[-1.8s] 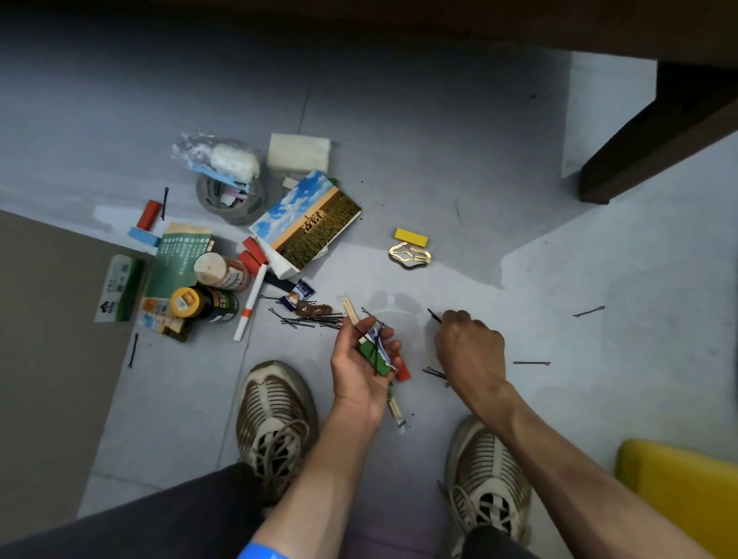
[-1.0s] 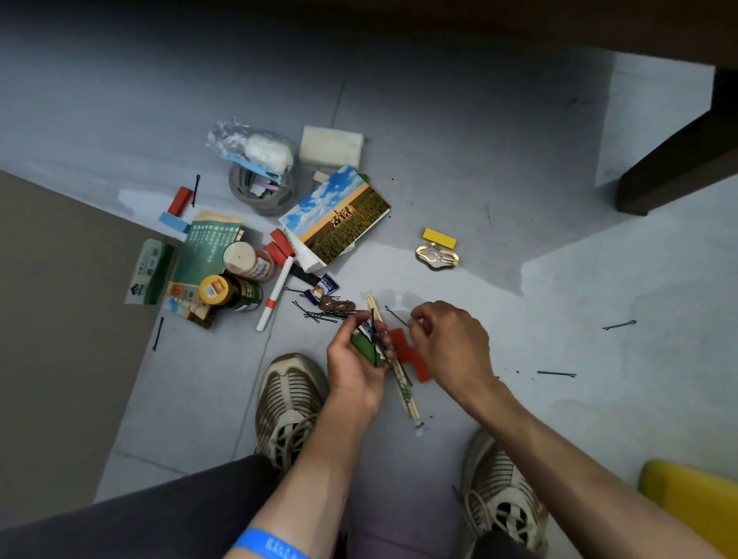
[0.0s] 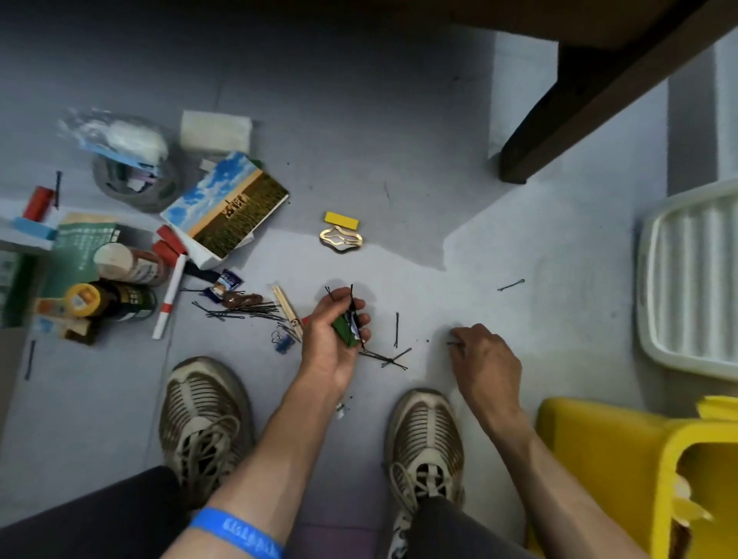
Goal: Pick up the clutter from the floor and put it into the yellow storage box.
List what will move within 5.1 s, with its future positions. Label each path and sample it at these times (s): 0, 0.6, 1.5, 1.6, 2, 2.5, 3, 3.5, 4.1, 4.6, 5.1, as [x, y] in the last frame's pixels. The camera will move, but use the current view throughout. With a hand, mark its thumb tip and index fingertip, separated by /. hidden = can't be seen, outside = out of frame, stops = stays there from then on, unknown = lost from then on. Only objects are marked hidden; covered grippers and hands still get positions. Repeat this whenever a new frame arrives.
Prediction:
bunch of green block, wrapper and bobby pins: [347, 326] [334, 338] [332, 342] [329, 341] [326, 341] [313, 342] [355, 321] [332, 322] [389, 303] [359, 302] [298, 279]
black bobby pin: [511, 285] [511, 285] [511, 285] [511, 285] [511, 285] [511, 285] [511, 285] [511, 285] [517, 283] [471, 281] hidden
small bunch of black bobby pins: [387, 358] [387, 358] [383, 337] [383, 334] [379, 324] [363, 311] [365, 304] [334, 299] [383, 280] [360, 285] hidden
left hand: [353, 305]/[351, 296] [333, 313]/[341, 308] [333, 317]/[338, 313] [330, 315]/[337, 312] [327, 315]/[335, 311] [313, 318]/[322, 313] [344, 291]/[363, 295] [333, 302]/[336, 295] [390, 278]/[397, 277] [348, 269]/[367, 279] [289, 255]/[306, 253]
right hand: [456, 346]/[457, 347] [388, 368]/[403, 339] [412, 375]/[411, 369] [402, 361]/[408, 360] [385, 347]/[395, 337] [388, 341]/[386, 339] [368, 315]/[368, 314] [377, 316]/[385, 316] [515, 287]/[513, 296] [462, 285]/[466, 305] [338, 233]/[341, 217]

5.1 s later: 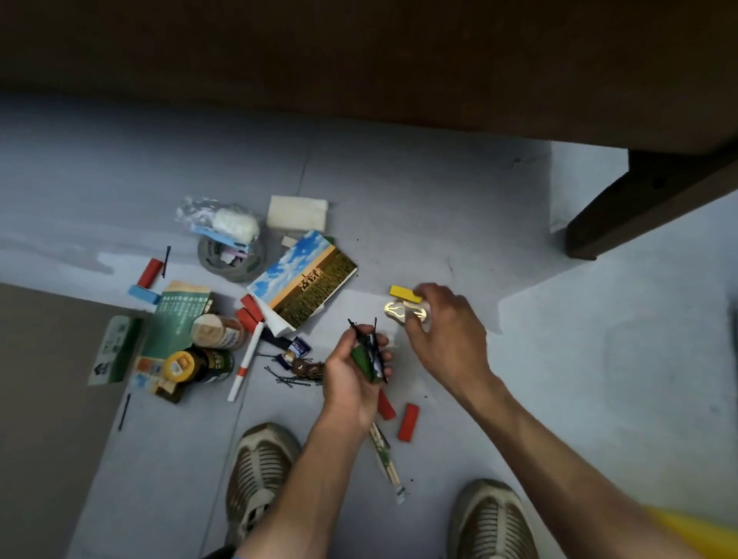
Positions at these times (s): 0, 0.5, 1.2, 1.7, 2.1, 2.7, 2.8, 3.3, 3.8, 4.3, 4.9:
bunch of green block, wrapper and bobby pins: [367, 355] [323, 374] [303, 394] [304, 399] [308, 400] [307, 402] [306, 403] [282, 404] [403, 342] outside hidden
yellow block: [405, 294] [404, 335] hidden hidden hidden hidden hidden hidden [465, 385] outside hidden
gold metal hair clip: [405, 312] [413, 340] hidden hidden hidden [409, 409] [397, 400] [338, 421] [499, 335] outside hidden
red block: [408, 422] [408, 422] hidden hidden hidden hidden hidden hidden [481, 333] outside hidden
red block: [384, 405] [384, 405] [384, 405] [384, 405] [384, 405] [384, 405] [384, 405] [341, 418] [458, 351] outside hidden
wrapped wooden chopsticks: [382, 452] [382, 452] [382, 452] [352, 415] [375, 410] [397, 401] [384, 396] [311, 404] [490, 355] hidden hidden
blue binder clip: [345, 414] [345, 414] [345, 414] [345, 414] [345, 414] [345, 414] [345, 414] [379, 384] [433, 335] outside hidden
left hand: [358, 330]/[376, 330] [310, 352]/[325, 349] [291, 371]/[305, 366] [293, 377]/[306, 372] [294, 377]/[309, 373] [293, 378]/[306, 375] [292, 379]/[306, 375] [272, 381]/[282, 377] [388, 309]/[411, 309] outside outside
right hand: [408, 313]/[409, 296] [402, 339]/[403, 337] [379, 416]/[388, 404] [367, 423]/[372, 389] [394, 417]/[403, 412] [398, 401]/[413, 405] [383, 391]/[398, 395] [335, 423]/[338, 404] [445, 325]/[437, 333] outside outside

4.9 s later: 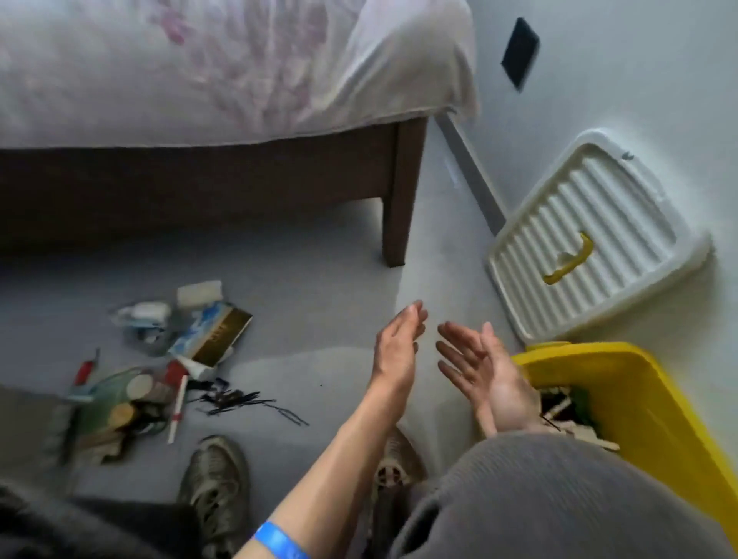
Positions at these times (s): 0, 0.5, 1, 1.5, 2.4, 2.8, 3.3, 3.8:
booklet with sky and field cover: [211, 334] [211, 334] [212, 337] [251, 321] [254, 348] [289, 334] [306, 334] [454, 343]
clear tape roll: [151, 337] [151, 337] [148, 346] [152, 351] [219, 326] [251, 311] [266, 304] [434, 313]
plastic bag with white contents: [143, 313] [143, 313] [143, 313] [143, 313] [143, 313] [165, 322] [185, 283] [363, 274]
white rectangular pad: [199, 294] [199, 294] [199, 294] [199, 294] [199, 294] [199, 294] [202, 276] [387, 270]
left hand: [398, 309]/[408, 303] [171, 321]/[172, 314] [169, 348]/[168, 345] [173, 350]/[173, 352] [176, 336]/[170, 325] [186, 333]/[169, 317] [204, 292]/[186, 288] [396, 288]/[391, 281]
right hand: [466, 326]/[431, 325] [199, 325]/[191, 338] [226, 352]/[199, 330] [236, 311]/[236, 317] [215, 324]/[221, 317] [249, 310]/[255, 304] [265, 302]/[273, 295] [442, 319]/[459, 295]

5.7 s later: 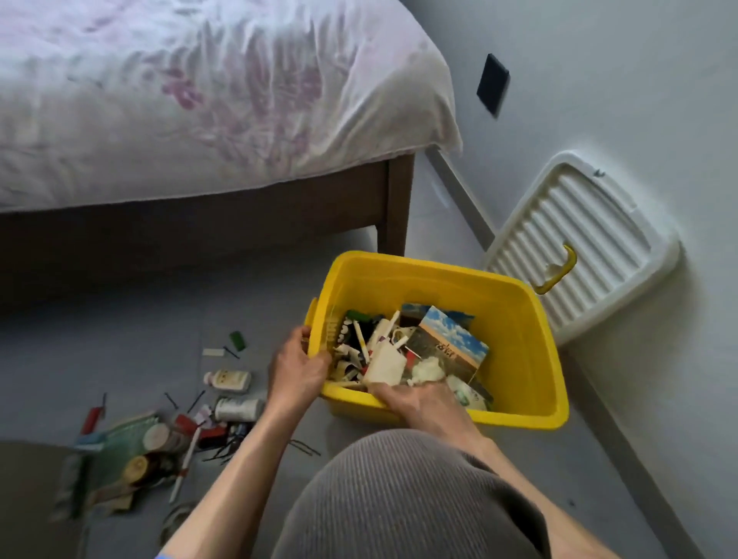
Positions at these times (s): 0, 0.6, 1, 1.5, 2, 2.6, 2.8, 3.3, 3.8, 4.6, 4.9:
yellow storage box: [436, 340] [435, 299] [415, 316] stops
white pill bottle: [239, 409] [239, 409] [239, 409] [245, 414] [266, 340] hidden hidden hidden hidden hidden hidden
small bottle with pink cap: [228, 380] [228, 380] [228, 380] [235, 383] [332, 309] [388, 306] stops
dark bottle with yellow cap: [149, 469] [149, 469] [149, 469] [149, 469] [149, 469] [149, 469] [149, 469] [152, 447] [340, 315] [358, 337] [358, 337]
pale pink jar: [165, 438] [165, 438] [165, 438] [165, 438] [165, 438] [165, 438] [165, 438] [173, 417] [368, 298] [366, 322] [366, 322]
small dark blue packet: [240, 430] [240, 430] [240, 430] [240, 430] [240, 430] [240, 430] [240, 430] [240, 430] [240, 430] [240, 430] [218, 443]
left hand: [327, 349]/[319, 332] [279, 351]/[272, 347] [209, 437]/[207, 426] [238, 424]/[234, 402] [273, 347]/[267, 344] [201, 396]/[191, 385] [152, 468]/[112, 463] [173, 433]/[146, 426] [336, 325]/[311, 293] [245, 450]/[240, 428] [220, 441]/[219, 433]
right hand: [392, 410]/[368, 386] [362, 385]/[343, 347] [298, 408]/[281, 390] [237, 393]/[218, 373] [306, 319]/[310, 300] [253, 406]/[245, 388] [196, 445]/[168, 415] [179, 423]/[169, 397] [340, 336]/[348, 314] [304, 460]/[301, 456] [287, 446]/[294, 444]

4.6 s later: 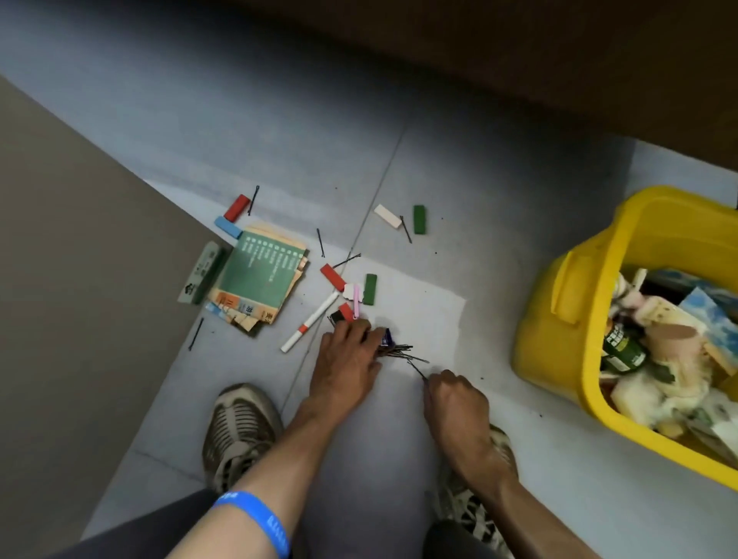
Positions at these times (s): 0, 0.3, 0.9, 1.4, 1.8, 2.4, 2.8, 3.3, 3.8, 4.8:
small dark blue packet: [384, 338] [356, 333] [329, 371] [324, 369] [349, 350] [311, 366] [309, 360] [298, 371] [291, 369] [291, 377]
brown hair clip: hidden hidden hidden hidden [356, 373] [319, 389] [317, 381] [306, 394] [299, 392] [296, 400]
bunch of black bobby pins: [397, 352] [397, 352] [364, 349] [359, 357] [351, 371] [351, 371] [351, 371] [351, 371] [351, 371] [349, 350]
black block: [337, 319] [337, 319] [337, 319] [337, 319] [337, 319] [337, 319] [337, 319] [337, 319] [341, 319] [408, 279]
left hand: [377, 358]/[380, 328] [361, 334]/[362, 323] [329, 360]/[339, 350] [326, 353]/[335, 351] [337, 338]/[360, 334] [292, 351]/[322, 350] [294, 344]/[319, 344] [274, 358]/[307, 353] [265, 356]/[300, 351] [270, 361]/[298, 359]
right hand: [431, 410]/[433, 409] [423, 386]/[430, 388] [375, 356]/[375, 329] [377, 343]/[376, 341] [383, 356]/[381, 344] [367, 352]/[358, 343] [415, 360]/[409, 340] [360, 341]/[365, 314] [339, 324]/[343, 315] [347, 383]/[344, 373]

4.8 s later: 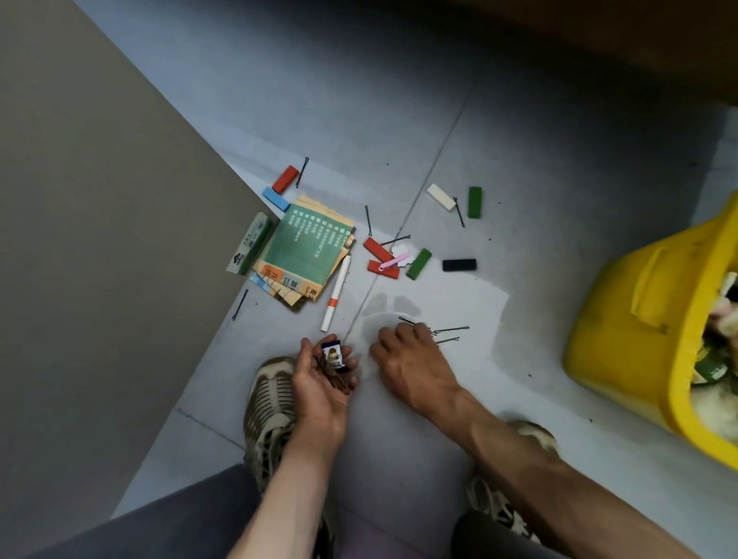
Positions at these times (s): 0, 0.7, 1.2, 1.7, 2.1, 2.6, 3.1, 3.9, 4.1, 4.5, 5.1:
small dark blue packet: [333, 355] [361, 363] [352, 358] [377, 345] [365, 345] [329, 356] [326, 355] [322, 354] [317, 353] [312, 351] [402, 304]
brown hair clip: [338, 378] [364, 389] [358, 384] [363, 377] [366, 370] hidden hidden [327, 381] [324, 381] [318, 377] hidden
bunch of black bobby pins: [432, 334] [414, 357] [390, 342] [380, 350] [346, 357] [300, 370] [276, 366] [243, 356] [226, 360] [214, 359] [442, 388]
left hand: [313, 337]/[342, 338] [352, 343]/[372, 347] [340, 341]/[364, 343] [357, 327]/[387, 329] [354, 335]/[372, 330] [323, 349]/[337, 343] [318, 346]/[333, 339] [311, 347]/[328, 337] [306, 346]/[323, 337] [302, 343]/[317, 333] [403, 288]/[423, 287]
right hand: [388, 366]/[385, 356] [423, 363]/[422, 327] [432, 368]/[425, 362] [394, 360]/[408, 372] [403, 346]/[403, 344] [412, 349]/[420, 353] [384, 391]/[378, 382] [366, 317]/[363, 320] [350, 327]/[353, 326] [345, 348]/[354, 347] [472, 322]/[476, 332]

